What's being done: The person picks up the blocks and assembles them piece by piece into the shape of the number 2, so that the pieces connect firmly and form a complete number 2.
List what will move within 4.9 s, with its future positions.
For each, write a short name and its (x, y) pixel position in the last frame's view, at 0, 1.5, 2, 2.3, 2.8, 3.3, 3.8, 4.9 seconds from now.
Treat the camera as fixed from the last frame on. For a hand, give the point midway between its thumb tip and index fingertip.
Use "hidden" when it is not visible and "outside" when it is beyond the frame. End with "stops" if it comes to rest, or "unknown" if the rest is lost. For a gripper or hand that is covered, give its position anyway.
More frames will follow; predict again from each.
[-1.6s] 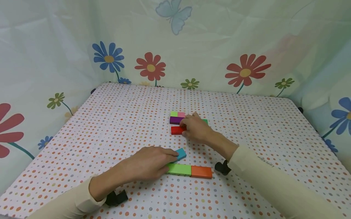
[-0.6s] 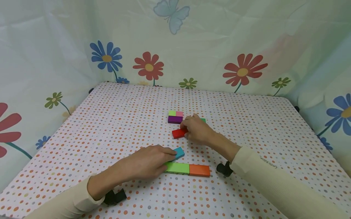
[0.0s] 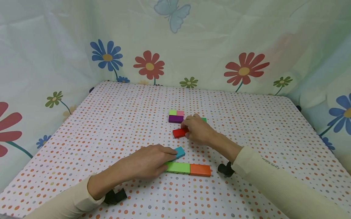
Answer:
red rectangular block: (180, 133) (185, 137) (187, 140) (188, 143) (189, 146) stops
right hand: (191, 132) (196, 136) (198, 139) (199, 141) (201, 144) (201, 146) (201, 146) (199, 134)

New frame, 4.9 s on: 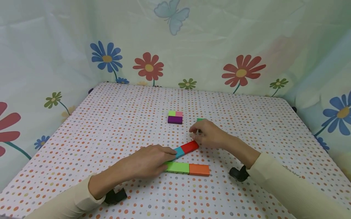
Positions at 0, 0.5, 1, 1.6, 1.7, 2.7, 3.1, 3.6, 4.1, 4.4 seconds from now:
dark brown square block: (200, 130) (200, 130) (200, 130) (202, 127) (202, 128) (202, 132) (202, 134) (201, 134) (200, 136) (200, 137)
right hand: (198, 135) (201, 129) (206, 128) (208, 128) (208, 128) (208, 133) (208, 134) (207, 136) (207, 138) (206, 139)

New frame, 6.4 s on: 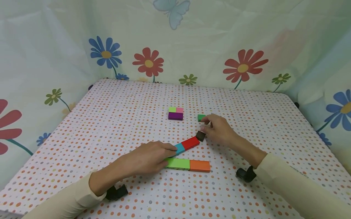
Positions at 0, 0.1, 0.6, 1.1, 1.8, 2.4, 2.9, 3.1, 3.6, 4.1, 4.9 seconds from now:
dark green square block: (201, 117) (201, 117) (201, 117) (201, 117) (202, 117) (201, 119) (201, 121) (200, 122) (200, 122) (200, 123) (200, 125)
right hand: (209, 125) (209, 125) (210, 120) (210, 117) (211, 115) (210, 117) (209, 119) (209, 120) (209, 121) stops

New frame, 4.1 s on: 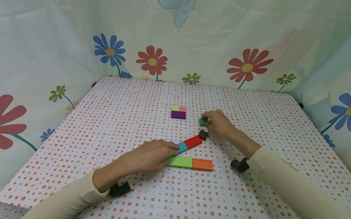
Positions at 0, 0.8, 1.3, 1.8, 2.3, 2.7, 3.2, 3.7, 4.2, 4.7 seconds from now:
right hand: (212, 120) (212, 123) (212, 125) (213, 126) (213, 126) (212, 124) (201, 115) (194, 110) (191, 110) (191, 112)

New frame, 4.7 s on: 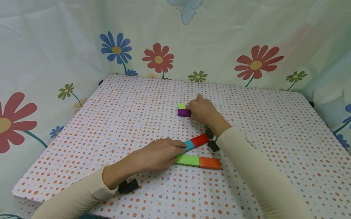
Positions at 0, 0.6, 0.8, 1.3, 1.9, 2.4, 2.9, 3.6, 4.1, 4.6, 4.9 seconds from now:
pink square block: (192, 108) (198, 109) (203, 109) (205, 109) (207, 110) (206, 109) (207, 112) (206, 115) stops
right hand: (198, 111) (208, 110) (212, 110) (214, 110) (214, 108) (216, 108) (215, 110) (215, 114) stops

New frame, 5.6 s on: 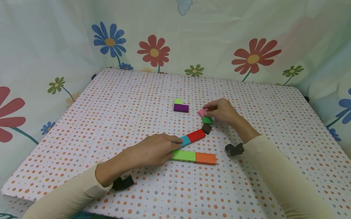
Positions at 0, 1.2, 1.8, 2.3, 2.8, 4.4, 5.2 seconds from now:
purple rectangular block: (181, 108) (181, 108) (181, 108) (182, 108) (187, 109) (191, 110) (191, 110)
right hand: (212, 111) (196, 109) (193, 109) (194, 109) (198, 110) (203, 111) (204, 111)

